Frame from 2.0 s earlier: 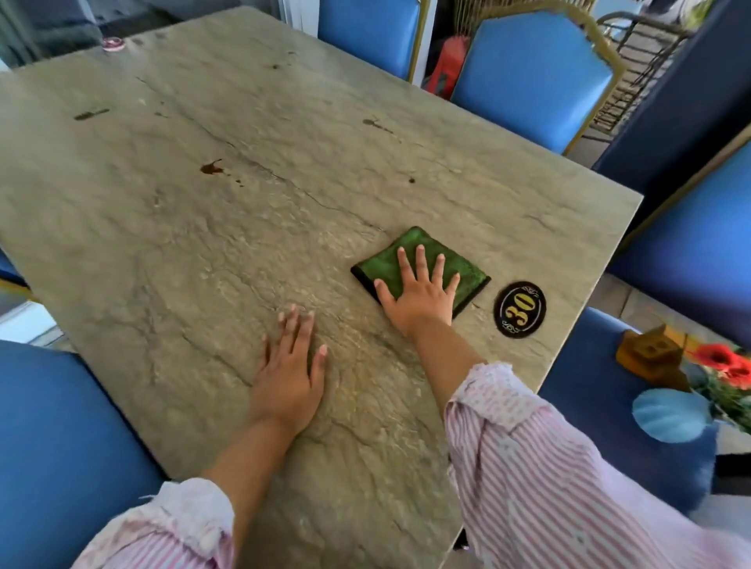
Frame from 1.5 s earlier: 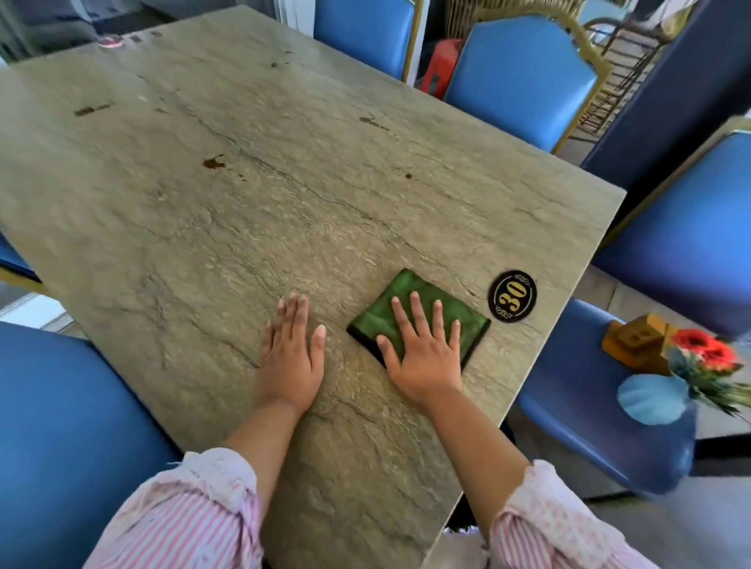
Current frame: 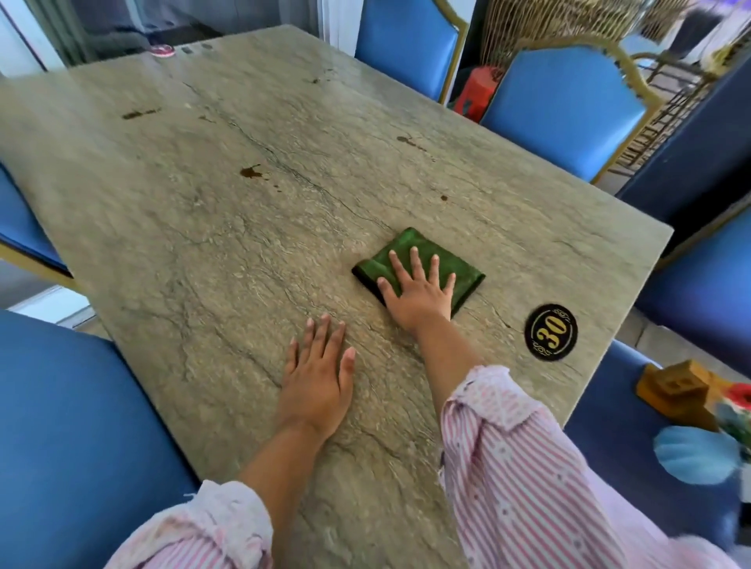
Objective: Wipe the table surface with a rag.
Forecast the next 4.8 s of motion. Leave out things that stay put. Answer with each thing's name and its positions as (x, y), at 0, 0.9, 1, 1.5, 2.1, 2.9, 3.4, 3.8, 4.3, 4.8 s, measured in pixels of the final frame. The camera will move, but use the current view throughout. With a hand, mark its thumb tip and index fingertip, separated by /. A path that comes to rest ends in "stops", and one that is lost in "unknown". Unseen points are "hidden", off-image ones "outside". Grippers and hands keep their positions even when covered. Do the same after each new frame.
green rag with black trim: (418, 272) (301, 387) (290, 366) (226, 267) (205, 194) (261, 191) (256, 194) (222, 166) (217, 160) (153, 162)
left hand: (352, 354)/(339, 316) (200, 340)/(215, 306) (177, 312)/(203, 281) (151, 245)/(183, 218) (147, 171)/(173, 153) (155, 150)/(185, 139) (153, 150)/(185, 140) (150, 146)/(179, 135) (144, 129)/(167, 122) (167, 170)/(201, 158)
right hand: (380, 277)/(394, 251) (243, 388)/(281, 347) (232, 372)/(270, 330) (172, 274)/(207, 244) (168, 182)/(213, 169) (237, 183)/(270, 168) (231, 183)/(268, 172) (191, 160)/(225, 145) (188, 149)/(221, 137) (226, 177)/(244, 175)

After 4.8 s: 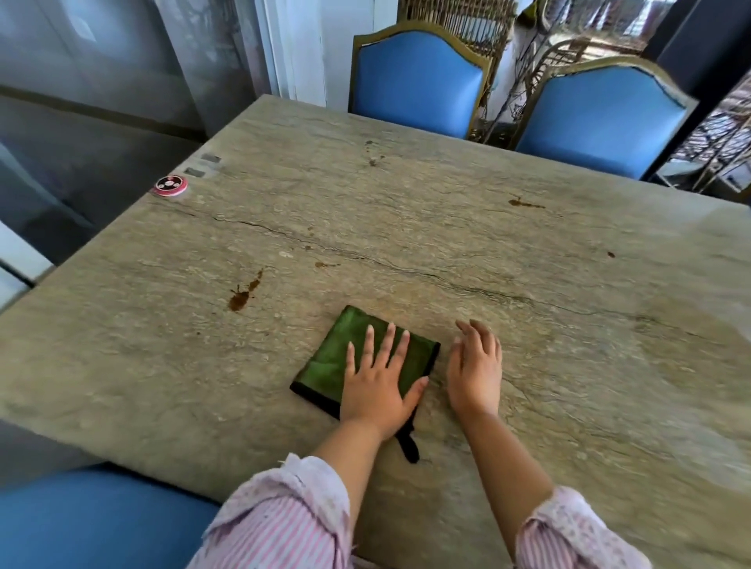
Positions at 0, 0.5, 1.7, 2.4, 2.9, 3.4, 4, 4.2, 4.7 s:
green rag with black trim: (365, 364) (324, 365) (333, 306) (163, 339) (112, 323) (177, 293) (241, 284) (217, 297) (229, 294)
left hand: (430, 376)/(405, 327) (364, 399)/(377, 350) (371, 316)/(371, 282) (209, 312)/(183, 288) (163, 297)/(137, 277) (224, 278)/(208, 254) (284, 284)/(277, 254) (256, 307)/(259, 272) (275, 292)/(266, 262)
right hand: (459, 341)/(460, 325) (417, 334)/(422, 307) (417, 290)/(427, 276) (344, 282)/(364, 261) (337, 289)/(356, 265) stops

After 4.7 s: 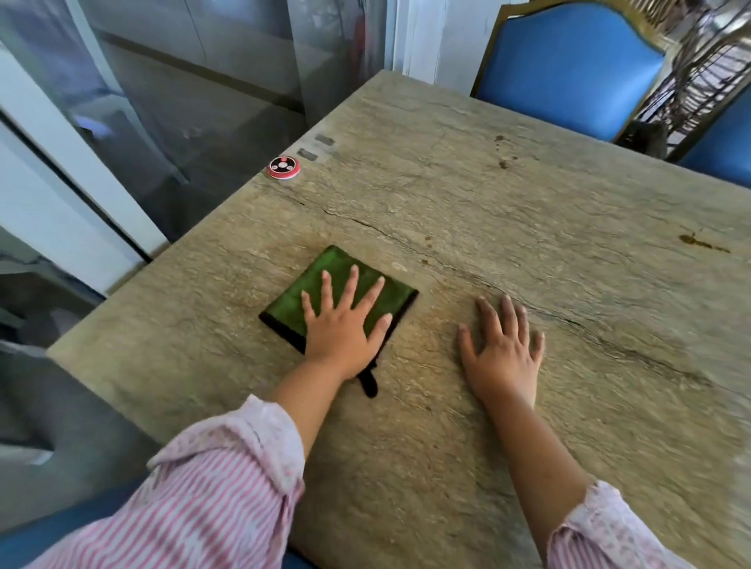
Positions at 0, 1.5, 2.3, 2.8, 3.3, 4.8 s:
green rag with black trim: (338, 305) (440, 286) (508, 355) (514, 333) (528, 223) (531, 182)
left hand: (388, 313)/(380, 274) (494, 306)/(489, 268) (544, 377)/(545, 330) (417, 301)/(415, 266) (450, 223)/(444, 194) (450, 219)/(432, 191)
right hand: (462, 324)/(483, 296) (540, 333)/(551, 309) (598, 339)/(589, 324) (472, 334)/(478, 298) (495, 215)/(505, 195) (499, 175)/(507, 160)

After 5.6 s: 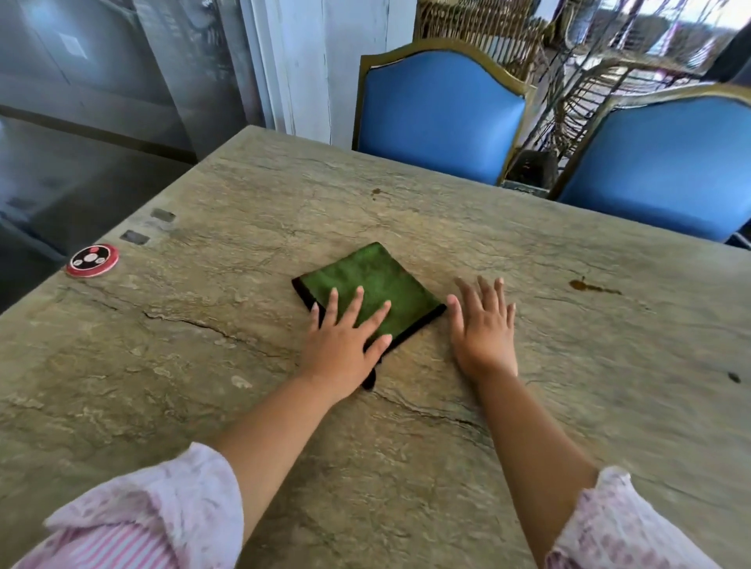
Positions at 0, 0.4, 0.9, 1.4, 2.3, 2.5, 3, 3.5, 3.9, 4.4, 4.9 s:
green rag with black trim: (368, 297) (400, 219) (352, 268) (369, 217) (462, 507) (566, 530) (721, 442) (624, 418) (633, 362) (619, 355) (706, 380)
left hand: (390, 331)/(389, 293) (416, 240)/(413, 221) (380, 297)/(373, 267) (397, 238)/(393, 218) (480, 565)/(496, 514) (558, 544)/(563, 494) (510, 385)/(486, 334) (509, 384)/(486, 335) (510, 383)/(489, 334) (512, 382)/(490, 335) (516, 387)/(491, 332)
right hand: (452, 297)/(461, 274) (447, 299)/(461, 273) (441, 302)/(455, 280) (440, 301)/(458, 278) (505, 492)/(486, 455) (577, 509)/(573, 455) (718, 431)/outside (612, 403)/(641, 370) (613, 345)/(640, 320) (583, 340)/(608, 317) (663, 365)/(678, 340)

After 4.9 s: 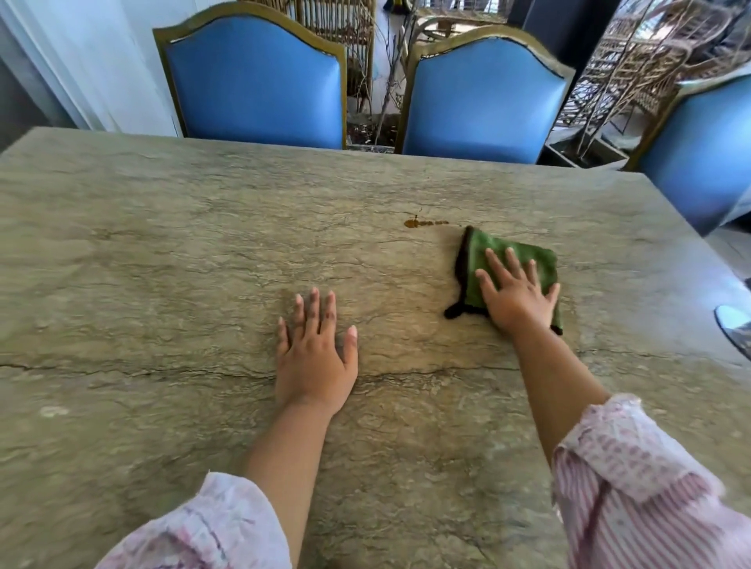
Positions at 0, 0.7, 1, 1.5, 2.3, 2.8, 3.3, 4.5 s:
green rag with black trim: (510, 276) (495, 261) (396, 244) (484, 250) (401, 447) (420, 475) (620, 488) outside
left hand: (349, 326)/(325, 284) (349, 328)/(324, 285) (347, 325)/(322, 285) (346, 330)/(320, 284) (297, 445)/(288, 381) (457, 554)/(432, 476) (687, 567)/(633, 487) outside
right hand: (479, 273)/(490, 249) (464, 255)/(477, 236) (364, 244)/(369, 219) (451, 242)/(463, 223) (361, 464)/(361, 409) (599, 535)/(574, 483) outside outside

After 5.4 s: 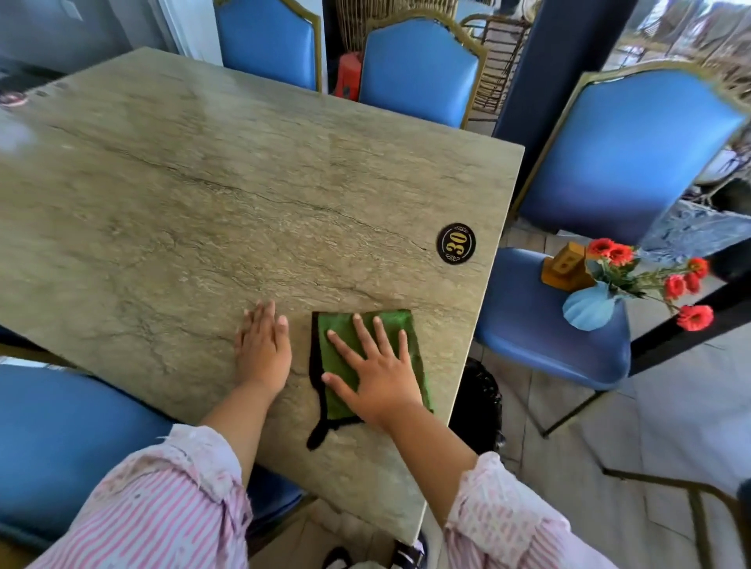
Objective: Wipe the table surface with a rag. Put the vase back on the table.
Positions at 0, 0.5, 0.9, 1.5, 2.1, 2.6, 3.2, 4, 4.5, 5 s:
green rag with black trim: (368, 364) (391, 380) (432, 380) (581, 332) (518, 309) (516, 304) stops
blue vase with red flowers: (594, 303) (594, 303) (594, 303) (594, 303) (594, 303) (594, 303) (594, 303) (596, 302) (585, 261) (363, 274)
left hand: (277, 317)/(267, 298) (354, 360)/(341, 312) unknown
right hand: (326, 371)/(331, 327) (383, 361)/(398, 321) (445, 360)/(476, 371) (581, 316)/(578, 311) (540, 311)/(546, 301) (521, 320)/(522, 311) (583, 311)/(610, 316) (582, 302)/(607, 298) (562, 265)/(595, 264) (329, 278)/(392, 245)

